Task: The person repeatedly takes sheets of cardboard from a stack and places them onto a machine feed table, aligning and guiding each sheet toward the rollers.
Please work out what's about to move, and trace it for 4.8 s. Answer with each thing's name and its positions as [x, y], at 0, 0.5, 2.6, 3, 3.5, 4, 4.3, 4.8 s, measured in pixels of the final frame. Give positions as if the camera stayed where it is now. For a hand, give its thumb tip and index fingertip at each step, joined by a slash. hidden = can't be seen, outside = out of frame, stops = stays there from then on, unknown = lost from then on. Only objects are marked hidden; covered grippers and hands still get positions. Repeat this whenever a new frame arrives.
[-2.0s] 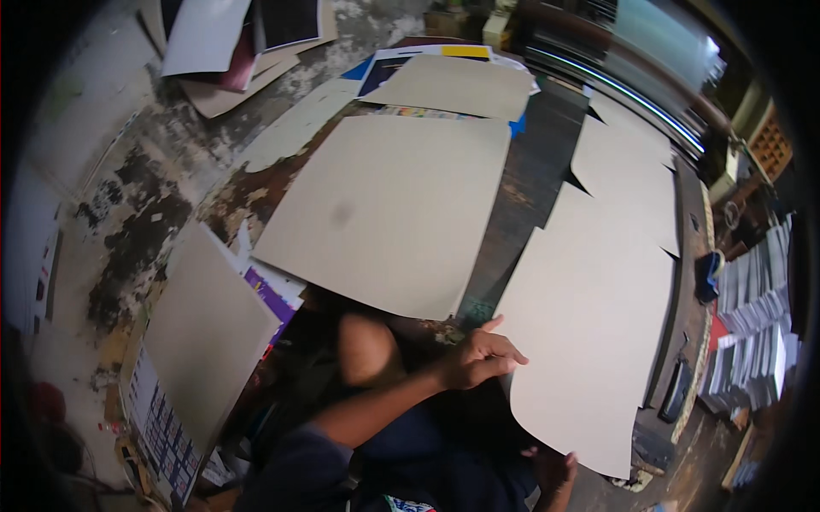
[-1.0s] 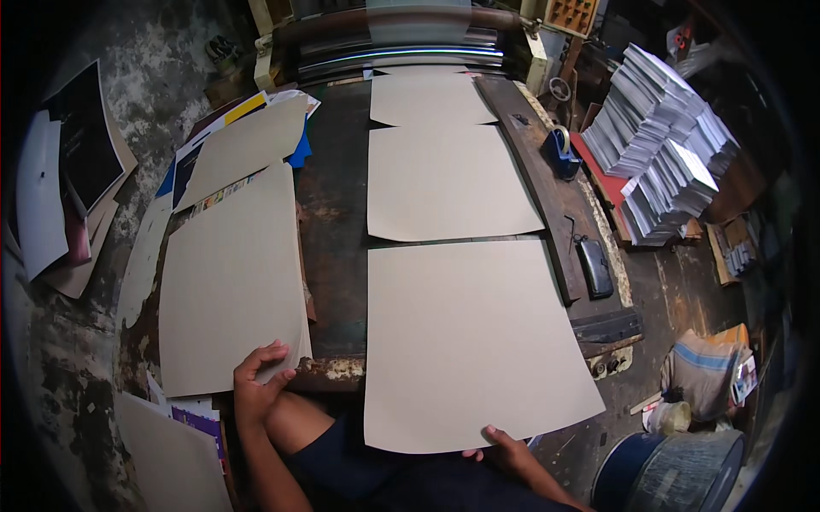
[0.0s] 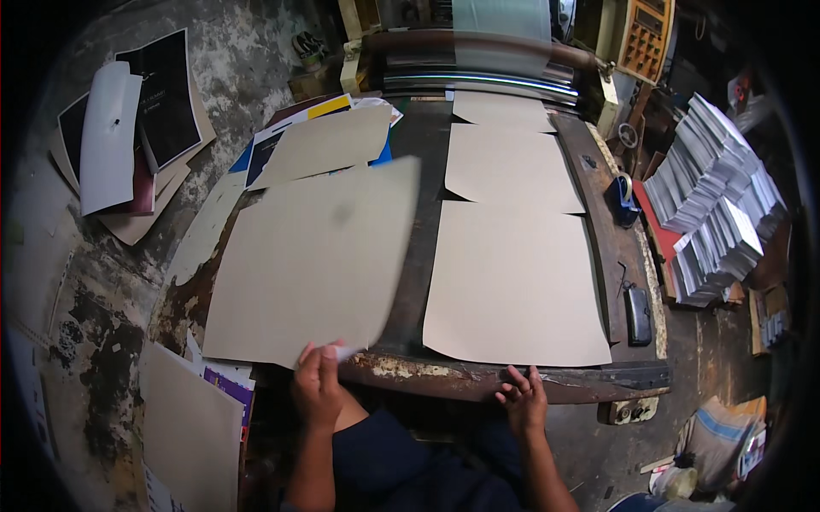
beige cardboard sheet: [320, 262] [497, 325] [536, 213] stops
beige cardboard sheet: hidden [295, 268] [469, 314] [510, 358] [524, 353] [515, 308] [515, 287] [523, 179]
beige cardboard sheet: hidden hidden [298, 267] [298, 267] [298, 267] [298, 267] [293, 266] [409, 273]
left hand: [324, 349]/[336, 349] [382, 382]/[368, 335] [418, 427]/[417, 407] [460, 299]/[441, 277] [427, 353]/[416, 307] [346, 358]/[341, 344] [334, 342]/[338, 341] [369, 378]/[366, 391]
right hand: [536, 373]/[525, 364] [520, 392]/[507, 397] [517, 382]/[504, 376] [509, 432]/[491, 435] [508, 441]/[486, 441] [524, 382]/[503, 383] [522, 372]/[514, 360] [528, 369]/[511, 351]

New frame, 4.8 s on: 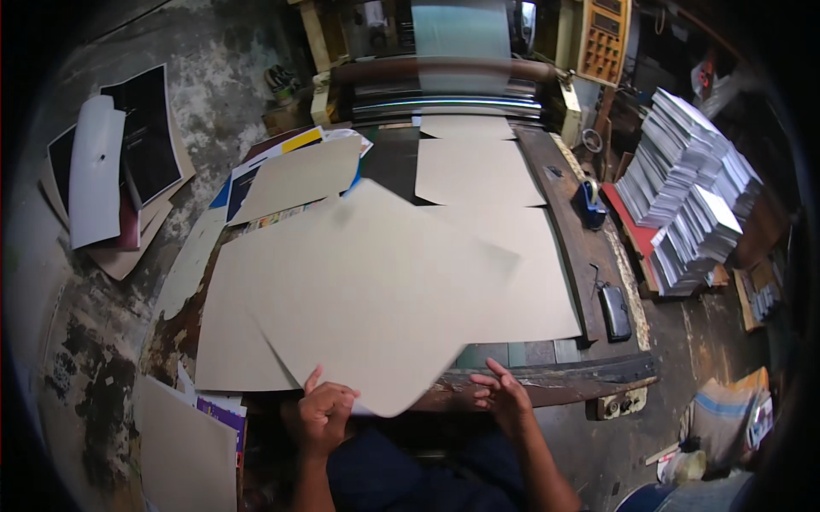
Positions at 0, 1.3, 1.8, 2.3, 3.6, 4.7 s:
beige cardboard sheet: [378, 294] [487, 337] [505, 297] [458, 138] stops
beige cardboard sheet: [233, 326] [233, 326] [289, 288] [403, 295] [541, 343] [461, 186]
beige cardboard sheet: hidden hidden hidden hidden [309, 289] [518, 325]
left hand: [351, 396]/[350, 409] [334, 374]/[330, 363] [263, 360]/[271, 348] [342, 416]/[352, 409] [361, 405]/[388, 409] [379, 347]/[402, 348]
right hand: [506, 376]/[489, 362] [509, 404]/[494, 409] [494, 354]/[482, 357] [493, 353]/[468, 344] [486, 430]/[484, 422] [493, 394]/[480, 393]

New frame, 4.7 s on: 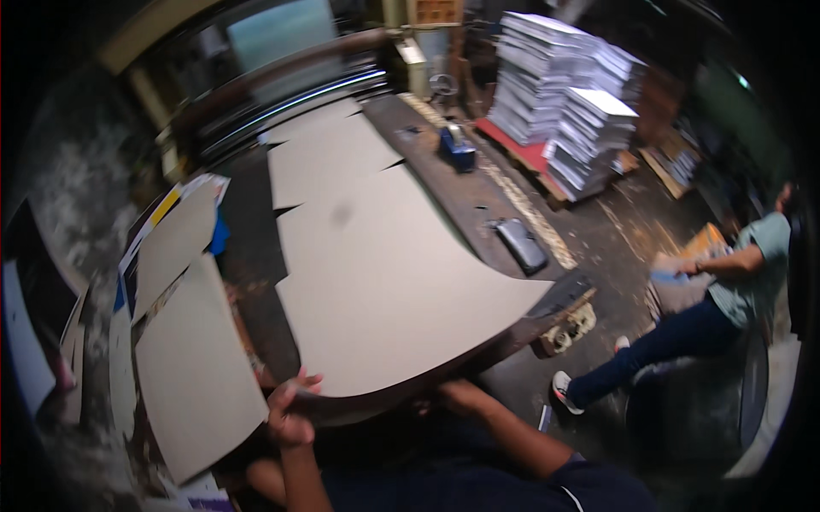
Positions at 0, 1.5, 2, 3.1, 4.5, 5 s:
beige cardboard sheet: [391, 320] [304, 264] [304, 264] [346, 206] [243, 171] [243, 171]
beige cardboard sheet: [195, 371] [320, 381] [317, 377] [385, 313] [224, 185] [224, 185]
beige cardboard sheet: hidden [185, 375] [185, 375] [185, 375] [176, 378] [302, 336]
left hand: [283, 391]/[306, 382] [325, 438]/[341, 439] [332, 438]/[343, 436] [294, 243]/[273, 239] [207, 427]/[216, 417] [290, 437]/[269, 410]
right hand: [423, 380]/[412, 384] [444, 394]/[433, 392] [447, 392]/[436, 401] [440, 412]/[430, 418] [396, 303]/[393, 301] [397, 373]/[393, 381]

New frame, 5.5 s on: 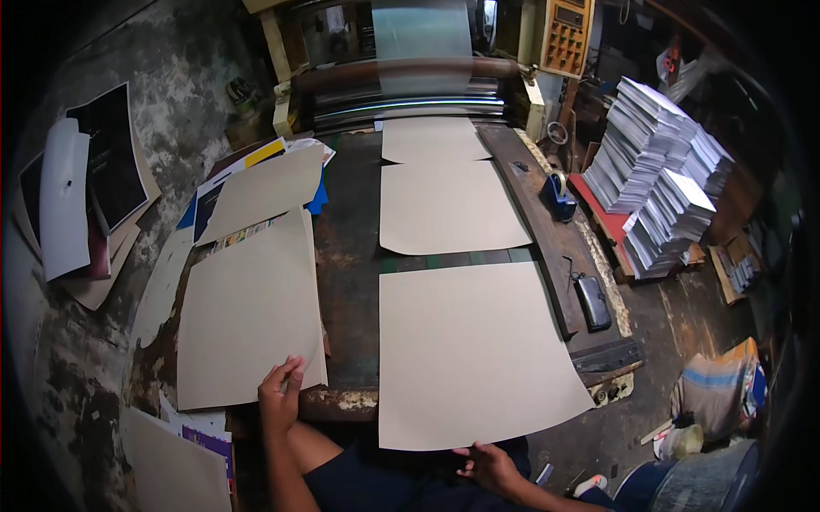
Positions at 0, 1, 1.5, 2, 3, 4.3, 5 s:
beige cardboard sheet: [471, 352] [450, 221] [450, 221] [450, 221] [450, 221] [450, 221] hidden
beige cardboard sheet: [250, 314] [290, 300] [449, 344] [471, 346] [434, 201] stops
beige cardboard sheet: hidden hidden [251, 311] [251, 311] [370, 313] [471, 343] [453, 292]
beige cardboard sheet: hidden hidden hidden hidden [214, 329] [214, 329] [245, 315]
left hand: [304, 372]/[300, 362] [328, 392]/[334, 389] [343, 399]/[325, 369] [318, 381]/[306, 361] [352, 410]/[364, 413] [297, 374]/[301, 370] [277, 374]/[289, 370]
right hand: [477, 444]/[466, 447] [468, 346]/[463, 342] [475, 406]/[465, 416] [484, 429]/[469, 440] [490, 372]/[470, 366] [493, 414]/[474, 420] [496, 355]/[474, 361]

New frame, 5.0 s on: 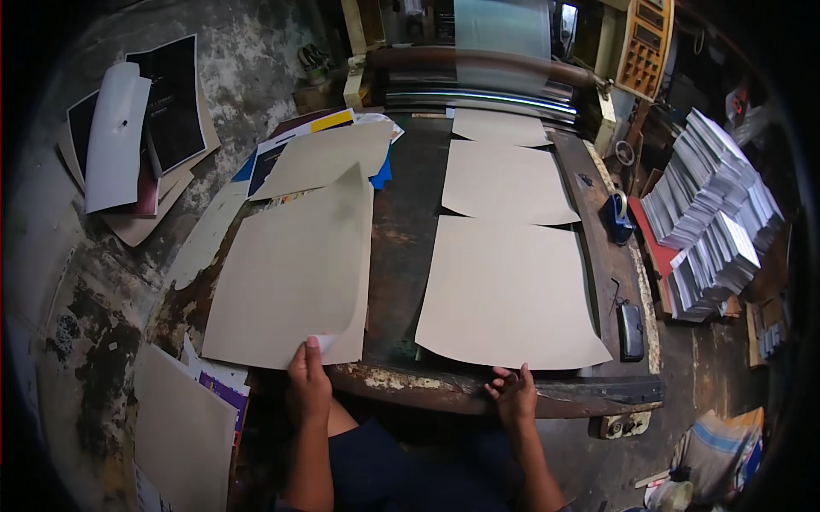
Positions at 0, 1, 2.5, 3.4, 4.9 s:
beige cardboard sheet: [509, 292] [534, 156] [534, 156] [534, 156] hidden
beige cardboard sheet: [292, 275] [509, 371] [538, 156] stops
beige cardboard sheet: hidden [299, 275] [430, 290] [503, 343] [542, 223]
beige cardboard sheet: hidden hidden [253, 280] [253, 280] [513, 335]
left hand: [311, 339]/[324, 337] [357, 366]/[344, 342] [388, 401]/[395, 402] [396, 396]/[417, 406] [415, 363]/[431, 366]
right hand: [529, 363]/[506, 364] [494, 447]/[477, 450] [522, 370]/[500, 361] [496, 403]/[486, 401] [498, 408]/[487, 402]

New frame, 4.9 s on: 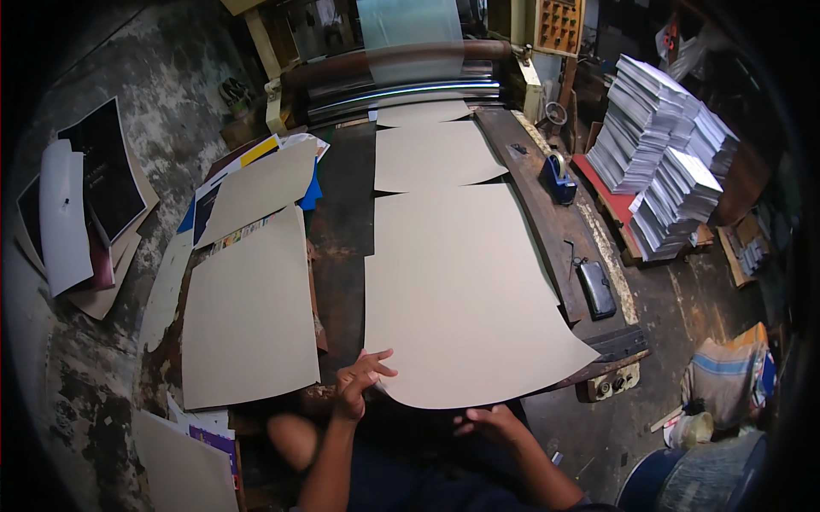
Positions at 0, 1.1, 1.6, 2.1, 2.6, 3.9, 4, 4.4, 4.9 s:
beige cardboard sheet: [464, 326] [447, 343] [439, 298] [400, 188] stops
beige cardboard sheet: [250, 314] [250, 314] [250, 314] [264, 308] [439, 335] [429, 302] stops
beige cardboard sheet: hidden hidden hidden hidden [240, 320] [240, 320] [240, 320] [240, 320] [335, 299]
left hand: [373, 374]/[391, 373] [330, 398]/[308, 358] [306, 374]/[308, 364] [283, 383]/[297, 379] [355, 415]/[343, 385] [318, 383]/[307, 370] [309, 388]/[299, 376] [314, 383]/[304, 368] [359, 417]/[364, 399]
right hand: [472, 400]/[462, 395] [483, 418]/[468, 427] [479, 355]/[466, 364] [476, 348]/[468, 341] [475, 393]/[465, 403] [474, 382]/[452, 371] [484, 454]/[396, 419] outside [437, 383]/[426, 369]

